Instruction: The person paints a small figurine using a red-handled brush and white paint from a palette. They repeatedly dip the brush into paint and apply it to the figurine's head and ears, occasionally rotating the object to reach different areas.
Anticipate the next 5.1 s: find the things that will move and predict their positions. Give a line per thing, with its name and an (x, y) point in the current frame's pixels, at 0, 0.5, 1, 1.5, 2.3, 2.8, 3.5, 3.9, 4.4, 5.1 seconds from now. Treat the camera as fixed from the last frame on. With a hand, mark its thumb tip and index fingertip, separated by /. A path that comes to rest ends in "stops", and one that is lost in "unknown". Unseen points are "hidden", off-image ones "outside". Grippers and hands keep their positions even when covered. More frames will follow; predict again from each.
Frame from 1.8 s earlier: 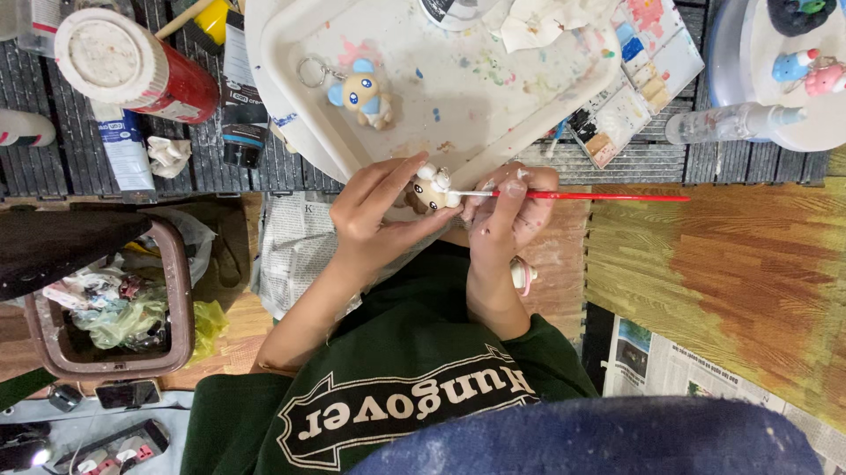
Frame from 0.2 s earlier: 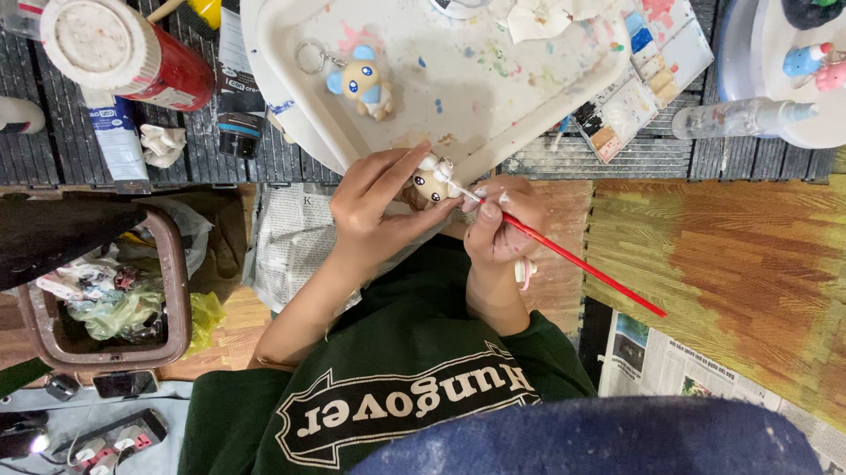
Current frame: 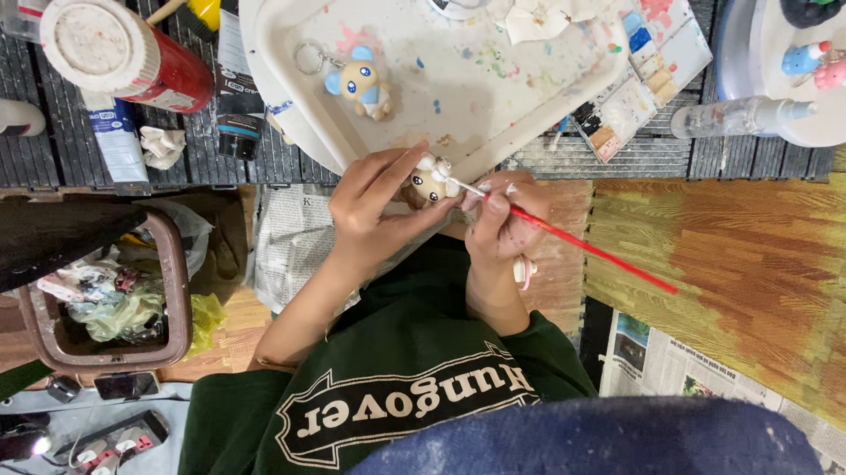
beige figurine with white ears: (430, 183) (433, 183) (435, 184) (435, 183) (436, 180) (443, 177) (455, 182) stops
red-handled paintbrush: (564, 236) (573, 214) (576, 215) (558, 241) (563, 239) (563, 235) (584, 209) (573, 233) (574, 224) (583, 225)
left hand: (447, 196)/(421, 146) (451, 194)/(425, 146) (453, 196)/(428, 148) (451, 192)/(431, 150) (450, 191)/(437, 151) (445, 188)/(439, 156) (442, 188)/(452, 164) stops
right hand: (497, 195)/(507, 189) (501, 188)/(509, 179) (511, 189)/(517, 182) (484, 197)/(501, 187) (497, 197)/(506, 186) (491, 190)/(498, 184) (512, 176)/(513, 171) (500, 199)/(500, 187) (496, 193)/(497, 181) (506, 186)/(507, 179)

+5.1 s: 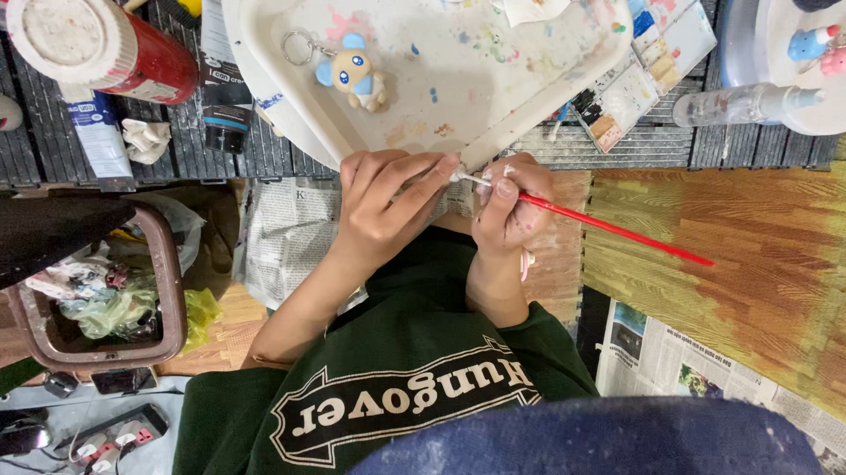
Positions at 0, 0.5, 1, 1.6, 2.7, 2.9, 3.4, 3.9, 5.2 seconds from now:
beige figurine with white ears: (453, 175) (454, 175) (450, 174) (442, 172) (436, 174) (436, 175) (436, 175) (437, 176) (448, 175)
red-handled paintbrush: (584, 219) (582, 214) (582, 218) (581, 222) (564, 224) (564, 222) (564, 226) (554, 226) (575, 227)
left hand: (441, 182)/(451, 158) (438, 184)/(450, 160) (443, 187)/(446, 155) (442, 188)/(439, 147) (444, 189)/(433, 133) (443, 190)/(431, 132) (444, 189)/(432, 133) (442, 190)/(434, 135) (441, 195)/(446, 150)
right hand: (505, 179)/(505, 172) (492, 175)/(494, 169) (510, 190)/(499, 178) (515, 193)/(503, 182) (503, 190)/(490, 180) (503, 191)/(492, 181) (511, 193)/(499, 179) (493, 190)/(484, 178) (503, 190)/(489, 180)

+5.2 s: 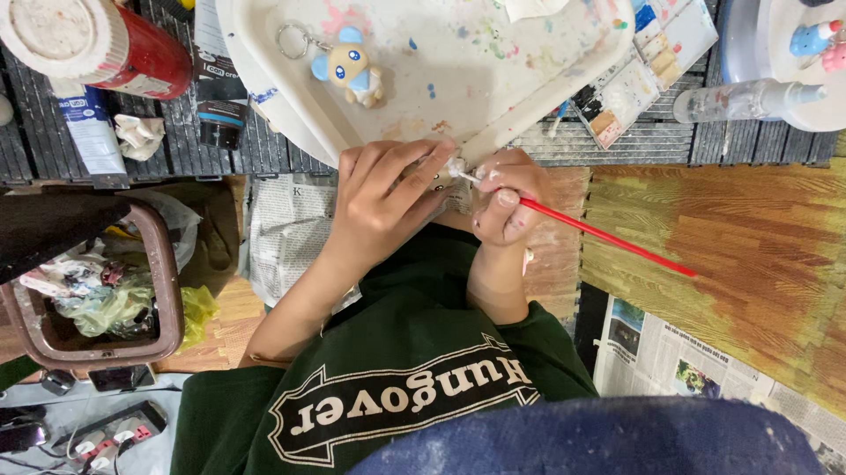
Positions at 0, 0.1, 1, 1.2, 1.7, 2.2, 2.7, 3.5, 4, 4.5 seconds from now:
beige figurine with white ears: (448, 172) (448, 172) (444, 173) (442, 172) (430, 169) (435, 167) (427, 169) (424, 179) stops
red-handled paintbrush: (576, 224) (574, 226) (566, 237) (563, 232) (664, 182) (695, 122) (672, 139) (566, 218) (552, 199) (552, 203)
left hand: (441, 192)/(446, 147) (441, 191)/(449, 145) (441, 190)/(444, 140) (444, 189)/(440, 135) (449, 200)/(421, 126) (453, 194)/(424, 129) (450, 195)/(405, 122) (446, 209)/(395, 132) (449, 216)/(399, 137) (448, 212)/(401, 135)
right hand: (504, 187)/(490, 176) (507, 186)/(496, 173) (508, 205)/(491, 186) (506, 206)/(487, 187) (623, 127)/(627, 132) (662, 103)/(666, 106) (654, 117)/(654, 120) (528, 207)/(537, 189) (518, 187)/(519, 177) (521, 190)/(519, 181)

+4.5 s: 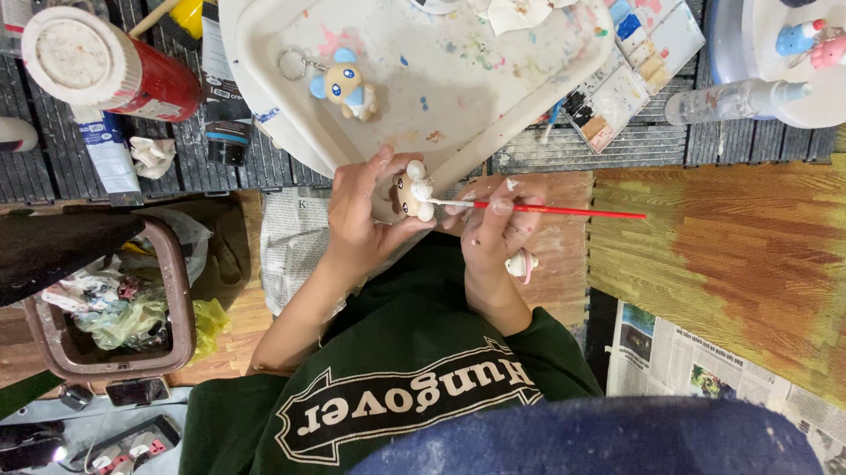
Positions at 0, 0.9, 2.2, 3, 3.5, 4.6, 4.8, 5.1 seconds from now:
red-handled paintbrush: (537, 208) (560, 208) (541, 251) (557, 225) (554, 223) (562, 231) (553, 245) (559, 240)
left hand: (436, 220)/(386, 149) (438, 217)/(388, 152) (440, 205)/(413, 159) stops
right hand: (505, 196)/(505, 188) (513, 192)/(517, 180) (491, 218)/(496, 202) (501, 203)/(503, 187) (501, 211)/(498, 198) (508, 215)/(506, 201) (485, 215)/(488, 203) (502, 213)/(503, 200)

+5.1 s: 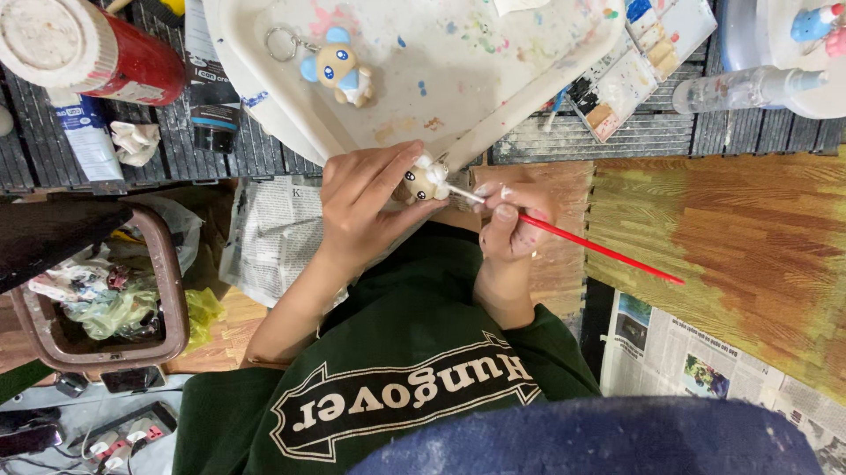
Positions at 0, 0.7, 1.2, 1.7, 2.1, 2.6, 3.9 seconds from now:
beige figurine with white ears: (423, 179) (413, 206) (411, 208) (409, 209) (409, 208) (397, 213) (406, 215)
red-handled paintbrush: (564, 234) (544, 226) (535, 222) (526, 258) (530, 264) (490, 234) (693, 129)
left hand: (443, 198)/(414, 148) (429, 242)/(406, 165) (426, 245)/(410, 169) (422, 246)/(406, 167) (423, 244)/(406, 166) (383, 238)/(400, 166) (381, 204)/(416, 183)
right hand: (505, 206)/(506, 191) (502, 228)/(503, 202) (486, 222)/(489, 201) (474, 243)/(484, 220) (475, 251)/(481, 226) (420, 219)/(467, 198) (664, 104)/(662, 111)

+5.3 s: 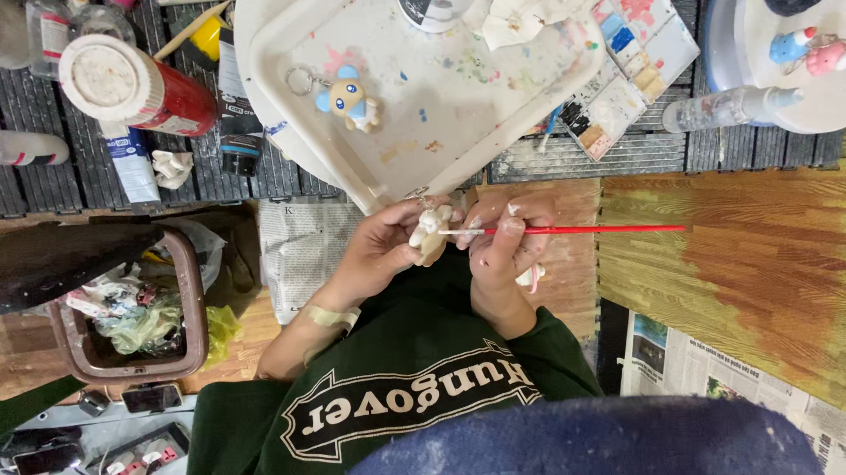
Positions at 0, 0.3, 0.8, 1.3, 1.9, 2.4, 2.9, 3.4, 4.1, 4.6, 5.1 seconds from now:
red-handled paintbrush: (560, 230) (561, 235) (562, 237) (575, 257) (573, 281) (569, 272) (574, 271) (556, 253) (551, 262) (549, 292) (556, 266)
left hand: (416, 253)/(435, 202) (419, 252)/(438, 202) (427, 258)/(444, 204) (425, 262)/(433, 206) (431, 267)/(436, 207) (431, 265)/(436, 207) (428, 266)/(434, 206) (416, 251)/(436, 205) (412, 249)/(434, 204) (418, 254)/(434, 204) (411, 248)/(427, 203)
right hand: (513, 219)/(509, 211) (505, 222)/(507, 211) (505, 227)/(508, 213) (512, 233)/(518, 223) (497, 252)/(507, 238) (491, 247)/(503, 233) (509, 252)/(516, 234) (491, 240)/(500, 225) (485, 250)/(498, 229) (475, 258)/(494, 243) (492, 244)/(502, 229)

